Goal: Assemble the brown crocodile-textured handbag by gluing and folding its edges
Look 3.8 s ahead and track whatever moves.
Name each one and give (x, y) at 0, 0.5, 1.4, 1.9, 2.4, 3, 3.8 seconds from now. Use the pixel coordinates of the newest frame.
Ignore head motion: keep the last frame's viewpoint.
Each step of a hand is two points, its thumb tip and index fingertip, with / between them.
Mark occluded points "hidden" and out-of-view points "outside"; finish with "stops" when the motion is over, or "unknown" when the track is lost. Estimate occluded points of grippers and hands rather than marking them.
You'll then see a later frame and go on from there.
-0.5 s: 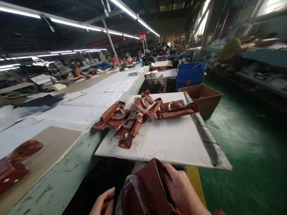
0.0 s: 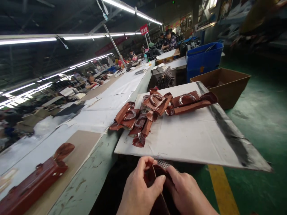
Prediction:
brown crocodile-textured handbag: (161, 192) (156, 202) (164, 209) (166, 212) (164, 213) outside outside
left hand: (160, 175)/(155, 164) (149, 183)/(154, 172) (155, 184)/(159, 182) (157, 191)/(156, 190) (153, 192)/(153, 190) (149, 193)/(152, 201) (150, 190)/(154, 193)
right hand: (166, 179)/(162, 181) (164, 177)/(161, 180) (164, 184)/(160, 183) (157, 191)/(158, 186) (161, 190)/(157, 185) (158, 192)/(157, 188) (162, 186)/(158, 188)

